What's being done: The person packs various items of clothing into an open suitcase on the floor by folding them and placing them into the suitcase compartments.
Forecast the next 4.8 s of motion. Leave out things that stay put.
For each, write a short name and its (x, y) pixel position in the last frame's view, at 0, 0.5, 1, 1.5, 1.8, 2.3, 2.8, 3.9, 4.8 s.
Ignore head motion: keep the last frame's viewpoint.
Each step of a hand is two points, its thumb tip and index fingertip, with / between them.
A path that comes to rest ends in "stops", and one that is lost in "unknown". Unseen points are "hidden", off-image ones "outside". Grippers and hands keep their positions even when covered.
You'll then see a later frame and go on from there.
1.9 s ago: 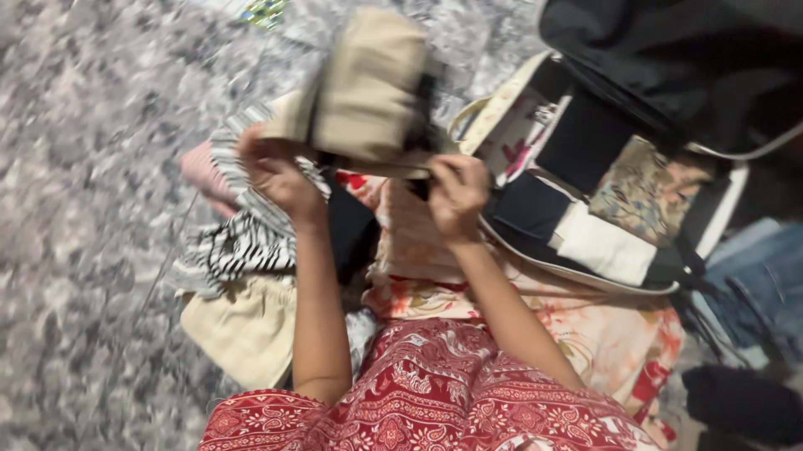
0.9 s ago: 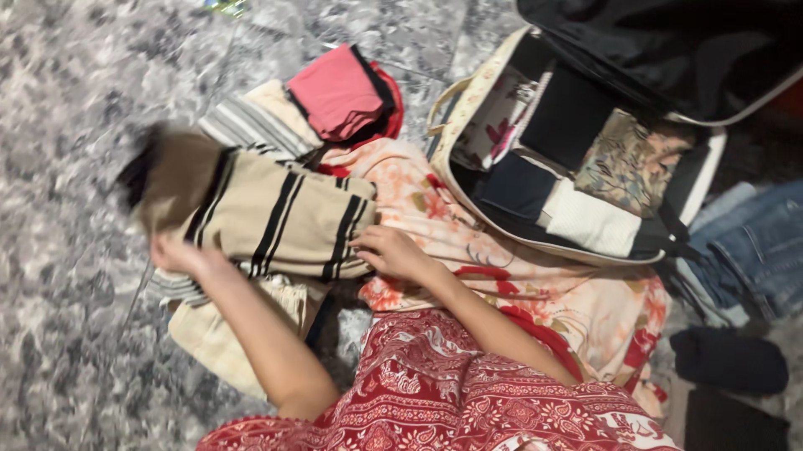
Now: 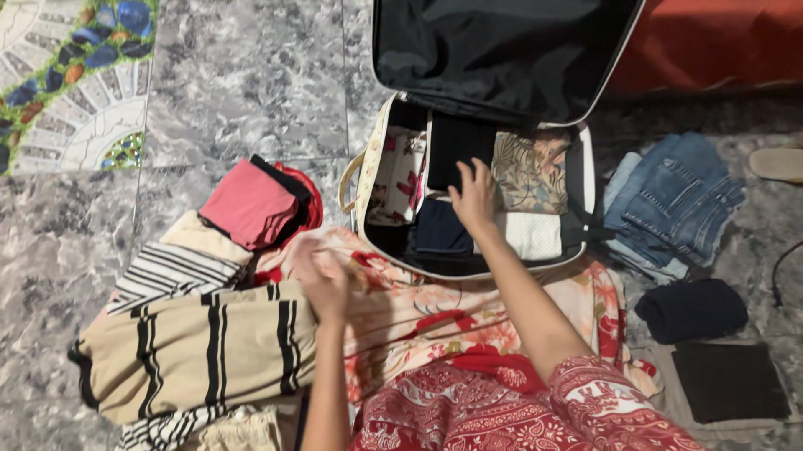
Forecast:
long black garment: (458, 150) (461, 157) (435, 209) (436, 229) (366, 212) (169, 284) (135, 345) (263, 220) (263, 220)
beige leaf-print garment: (531, 173) (531, 173) (531, 173) (531, 173) (531, 173) (531, 173) (531, 173) (531, 173) (445, 227)
left hand: (330, 253)/(316, 240) (437, 226)/(435, 215) (440, 239)/(424, 229) (389, 196)/(390, 191) (283, 179)/(287, 173) outside outside (407, 233)/(404, 222) (439, 236)/(433, 215)
right hand: (451, 188)/(461, 164) (455, 189)/(457, 179) (451, 229)/(453, 221) (474, 211)/(474, 200) (445, 231)/(453, 206) (365, 245)/(367, 205) (317, 199)/(296, 175) (469, 191)/(478, 175) (480, 219)/(478, 215)

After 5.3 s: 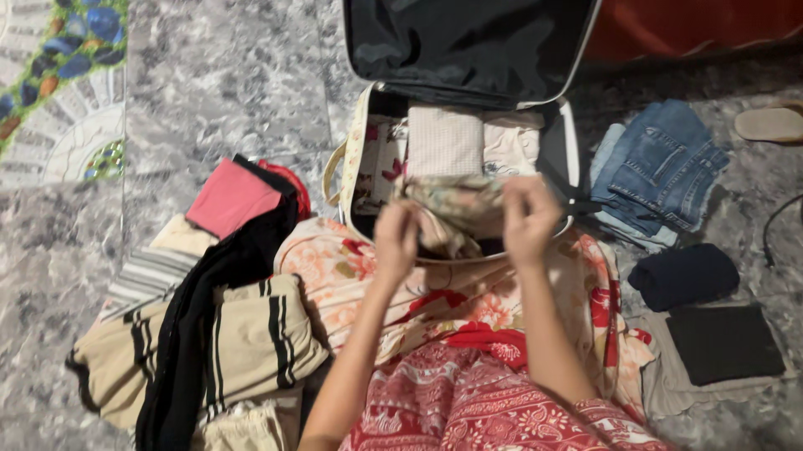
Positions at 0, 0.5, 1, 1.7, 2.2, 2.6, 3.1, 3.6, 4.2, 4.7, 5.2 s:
beige leaf-print garment: (452, 210) (276, 240) (136, 364) (240, 321) stops
pale pink waffle-knit garment: (445, 142) (445, 142) (445, 142) (445, 142) (445, 142) (451, 134) (346, 185) (139, 297) (107, 387) (148, 371) (148, 371)
white knit garment: (515, 202) (515, 202) (515, 202) (515, 202) (515, 202) (515, 202) (515, 202) (515, 202) (515, 202) (512, 191) (464, 224)
left hand: (415, 220)/(416, 207) (161, 244)/(157, 245) outside (178, 324)/(127, 335) (451, 195)/(452, 164) (447, 159)/(447, 148) (296, 174)/(297, 166) outside outside (306, 263)/(287, 248) (411, 240)/(400, 214)
right hand: (509, 183)/(506, 189) (427, 154)/(424, 154) (234, 202)/(219, 189) (402, 198)/(402, 182) (478, 233)/(484, 190) (483, 234)/(476, 192) (479, 233)/(474, 190) (481, 241)/(473, 199) (480, 228)/(481, 192) (492, 206)/(498, 190) (511, 208)/(482, 197)

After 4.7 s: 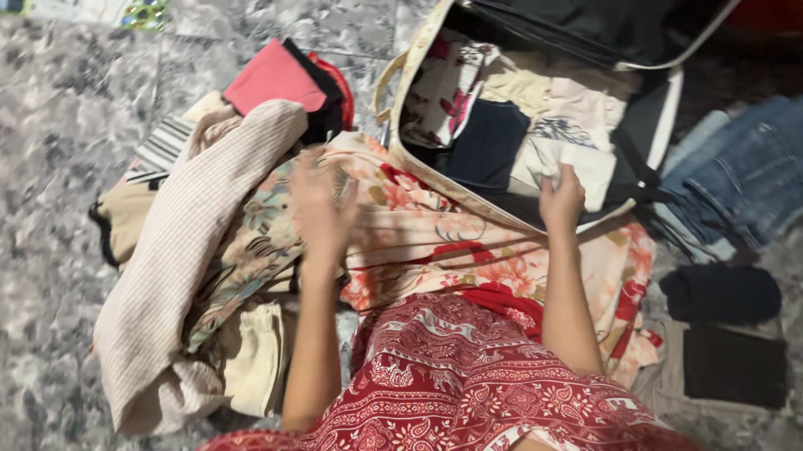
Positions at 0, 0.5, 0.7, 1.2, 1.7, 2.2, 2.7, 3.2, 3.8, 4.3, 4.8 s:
white knit garment: (567, 172) (517, 190) (513, 211) (363, 134) (179, 221) (242, 156) stops
small navy garment: (487, 145) (487, 145) (487, 145) (487, 145) (487, 145) (487, 145) (499, 140) (493, 139) (162, 194) (191, 231) (191, 231)
left hand: (353, 184)/(339, 163) (465, 190)/(454, 163) (433, 175)/(480, 190) (271, 156)/(288, 125) (73, 347)/(92, 314) (95, 315)/(56, 387) (496, 172)/(496, 141) (471, 160)/(471, 142) (196, 231)/(168, 217) (273, 218)/(219, 208) (418, 213)/(420, 190)
right hand: (542, 181)/(553, 167) (576, 186)/(550, 166) (545, 195)/(515, 178) (491, 171)/(452, 163) (527, 155)/(509, 148) (497, 182)/(511, 173) (503, 186)/(509, 179) (505, 186)/(502, 184) (506, 184)/(506, 180) (479, 180)/(486, 170) (439, 140)/(434, 154)

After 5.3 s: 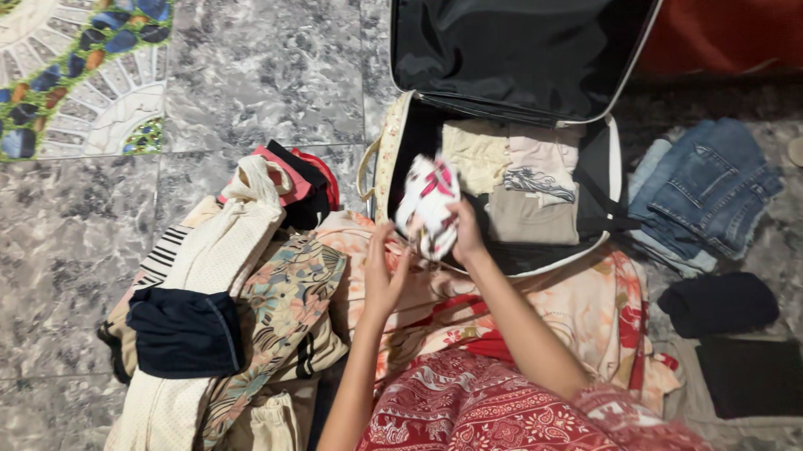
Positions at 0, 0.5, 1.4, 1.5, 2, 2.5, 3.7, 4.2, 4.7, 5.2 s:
white shorts with pink flowers: (429, 208) (415, 221) (189, 323) stops
taupe top: (532, 217) (532, 217) (532, 217) (532, 217) (532, 217) (529, 211) (461, 227) (430, 226) (440, 225) (493, 210)
left hand: (406, 253)/(391, 229) (385, 225)/(395, 216) (145, 422)/outside (165, 376)/(95, 403) (430, 235)/(418, 207) (449, 262)/(448, 240) (427, 224)/(435, 212) (425, 227)/(431, 227) (408, 228)/(403, 215) (448, 254)/(420, 205)
right hand: (451, 205)/(449, 201) (402, 290)/(407, 227) (461, 223)/(462, 213) (479, 222)/(479, 213) (519, 224)/(517, 221) (517, 209)/(509, 220) (515, 233)/(498, 215) (445, 240)/(446, 224) (485, 218)/(477, 217) (549, 208)/(525, 181)

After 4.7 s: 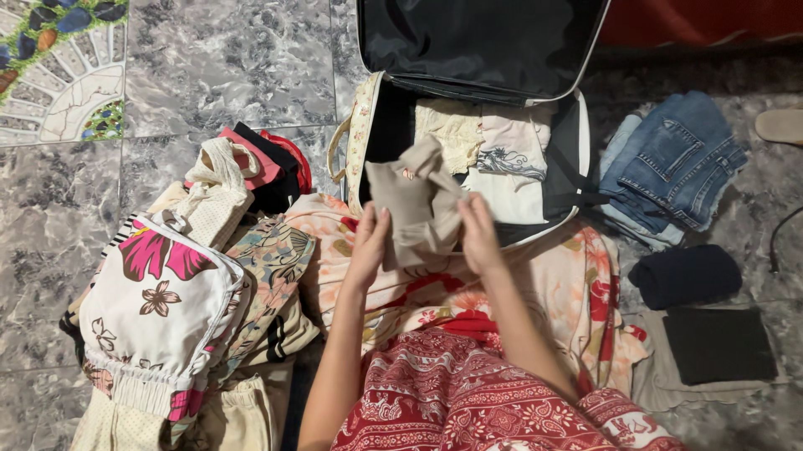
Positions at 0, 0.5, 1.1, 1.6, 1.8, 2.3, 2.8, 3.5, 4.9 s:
taupe top: (417, 207) (469, 189) (217, 197) (164, 307) (100, 294) stops
white camisole: (508, 198) (508, 198) (508, 198) (508, 198) (508, 198) (508, 198) (506, 192) (490, 168) (331, 199)
left hand: (385, 211)/(380, 198) (425, 236)/(396, 186) (134, 247)/(142, 205) (88, 421)/outside (128, 379)/(89, 439) (361, 214)/(323, 189) (325, 227)/(302, 206) (397, 231)/(395, 213) (319, 212)/(315, 186)
right hand: (462, 199)/(455, 199) (523, 186)/(500, 159) (448, 223)/(438, 208) (419, 223)/(418, 214) (414, 231)/(415, 216) (494, 199)/(492, 196) (498, 200)/(497, 204) (505, 177)/(502, 170) (402, 207)/(387, 202)

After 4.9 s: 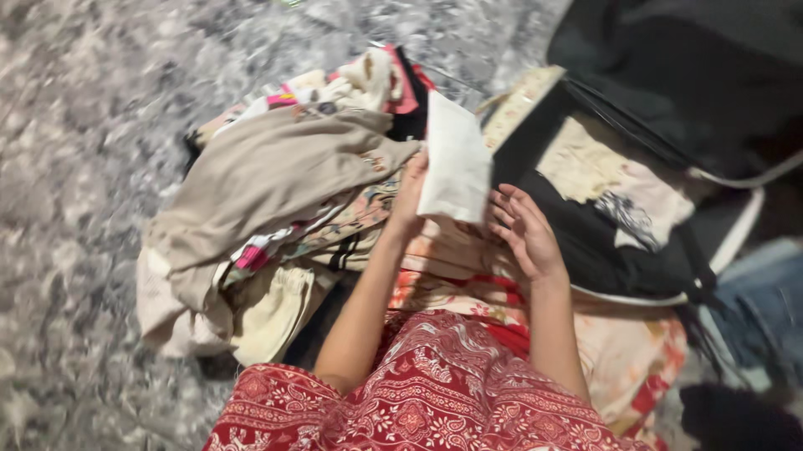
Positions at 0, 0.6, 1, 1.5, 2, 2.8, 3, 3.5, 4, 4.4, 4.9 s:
white camisole: (454, 160) (268, 170) (258, 184) stops
cream ruffled top: (580, 163) (580, 163) (580, 163) (580, 163) (580, 163) (538, 207) (539, 206) (521, 219) (446, 152) (268, 168) (268, 168)
left hand: (438, 166)/(445, 141) (155, 163)/(127, 131) (130, 239)/(80, 235) (441, 175)/(439, 142) (502, 236)/(509, 212) (510, 223)/(503, 198) (513, 221)/(504, 199) (504, 185)/(527, 200) (408, 127)/(442, 121) (197, 199)/(161, 196) (411, 158)/(398, 126)
right hand: (516, 201)/(501, 189) (485, 197)/(477, 190) (525, 203)/(518, 197) (562, 224)/(555, 217) (557, 183)/(551, 185) (538, 234)/(537, 234) (547, 231)/(552, 232) (487, 235)/(495, 228) (500, 240)/(508, 231) (516, 236)/(533, 225) (521, 232)/(534, 221)

